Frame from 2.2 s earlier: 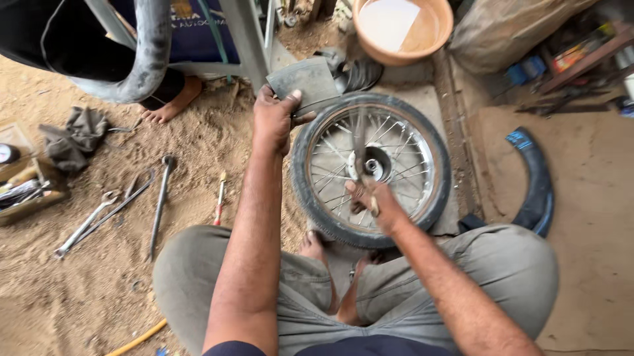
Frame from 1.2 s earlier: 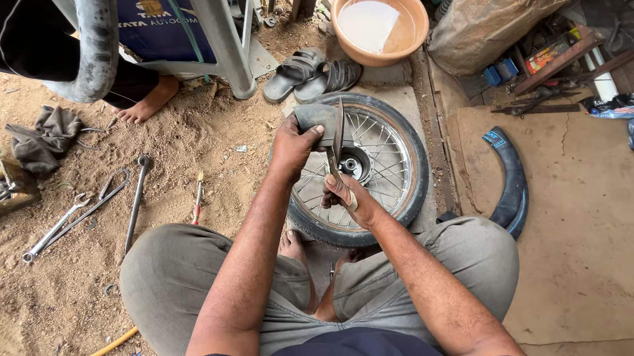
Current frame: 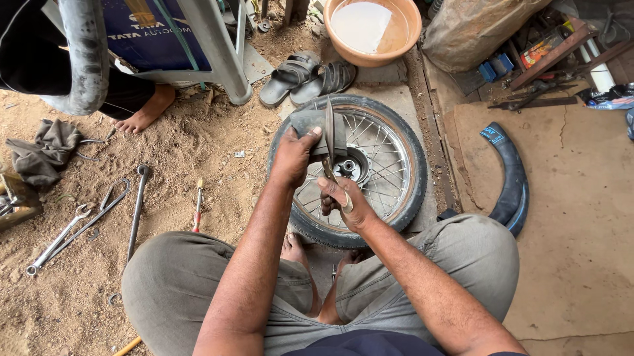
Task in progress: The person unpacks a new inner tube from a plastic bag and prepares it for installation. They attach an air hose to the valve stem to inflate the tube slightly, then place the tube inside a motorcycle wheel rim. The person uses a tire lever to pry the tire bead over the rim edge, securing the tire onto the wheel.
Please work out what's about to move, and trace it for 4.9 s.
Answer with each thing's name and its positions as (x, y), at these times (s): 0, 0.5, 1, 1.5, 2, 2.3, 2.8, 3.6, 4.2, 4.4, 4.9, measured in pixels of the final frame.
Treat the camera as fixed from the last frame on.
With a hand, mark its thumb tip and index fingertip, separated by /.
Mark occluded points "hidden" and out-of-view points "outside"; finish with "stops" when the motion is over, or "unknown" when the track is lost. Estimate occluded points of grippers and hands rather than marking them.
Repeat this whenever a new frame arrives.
large metal scissors: (330, 161) (333, 160) (338, 157) (340, 154) (432, 118) (415, 121) (354, 145) (341, 151) (339, 152) (348, 147) (336, 157)
grey rubber patch piece: (319, 132) (323, 135) (327, 139) (328, 143) (311, 159) (312, 160) (313, 127) (322, 137) (309, 134) (305, 135) (303, 114)
grey rectangular rubber offcut: hidden hidden hidden hidden (334, 167) (355, 163) stops
left hand: (318, 129)/(317, 121) (322, 135)/(323, 128) (325, 143)/(327, 138) (328, 149)/(331, 145) (318, 161)/(319, 159) (320, 168)/(320, 169) (318, 123)/(316, 120) (326, 129)/(329, 128) (311, 127)/(313, 125) (309, 130)/(308, 127) (298, 114)/(283, 106)
right hand: (323, 180)/(326, 195) (326, 176)/(327, 189) (330, 173)/(330, 188) (336, 166)/(336, 182) (413, 126)/(410, 146) (398, 133)/(396, 150) (349, 158)/(341, 177) (340, 166)/(330, 178) (329, 174)/(340, 180) (338, 173)/(349, 177) (334, 173)/(336, 185)

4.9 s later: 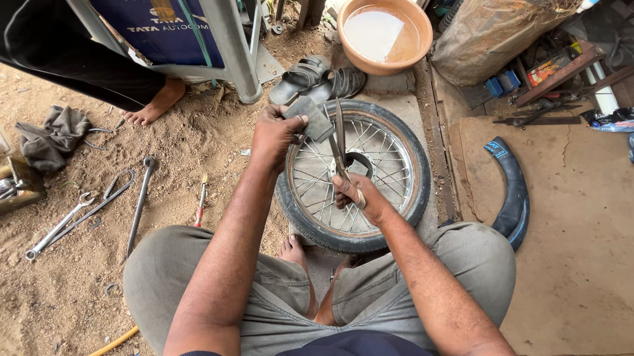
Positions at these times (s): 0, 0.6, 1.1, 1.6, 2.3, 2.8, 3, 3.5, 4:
large metal scissors: (340, 163) (341, 158) (335, 170) (338, 162) (339, 165) (337, 165) (332, 169) (333, 171) (365, 146)
grey rubber patch piece: (310, 120) (324, 128) (312, 122) (318, 127) (307, 128) (313, 151) (310, 163) (296, 164) (289, 151)
left hand: (305, 119)/(290, 111) (325, 136)/(315, 128) (313, 123)/(309, 119) (323, 128)/(316, 118) (308, 119)/(306, 115) (320, 143)/(322, 146) (316, 155)/(321, 155) (307, 162)/(310, 156) (291, 151)/(285, 144)
right hand: (337, 179)/(338, 191) (339, 177)/(331, 188) (331, 183)/(327, 196) (334, 175)/(332, 191) (329, 184)/(331, 191) (335, 184)/(332, 194) (334, 189)/(331, 200) (329, 201)/(342, 200) (353, 173)/(363, 173)

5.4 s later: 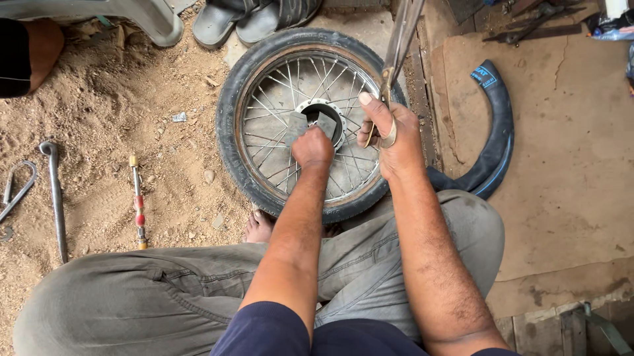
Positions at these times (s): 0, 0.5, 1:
large metal scissors: (389, 77) (355, 87) (301, 111)
grey rectangular rubber offcut: (325, 125) (292, 63) (275, 95)
left hand: (319, 136)/(317, 136) (287, 79)/(272, 48) (269, 106)/(252, 54)
right hand: (366, 98)/(368, 115) (344, 113)/(340, 127) (297, 138)/(286, 151)

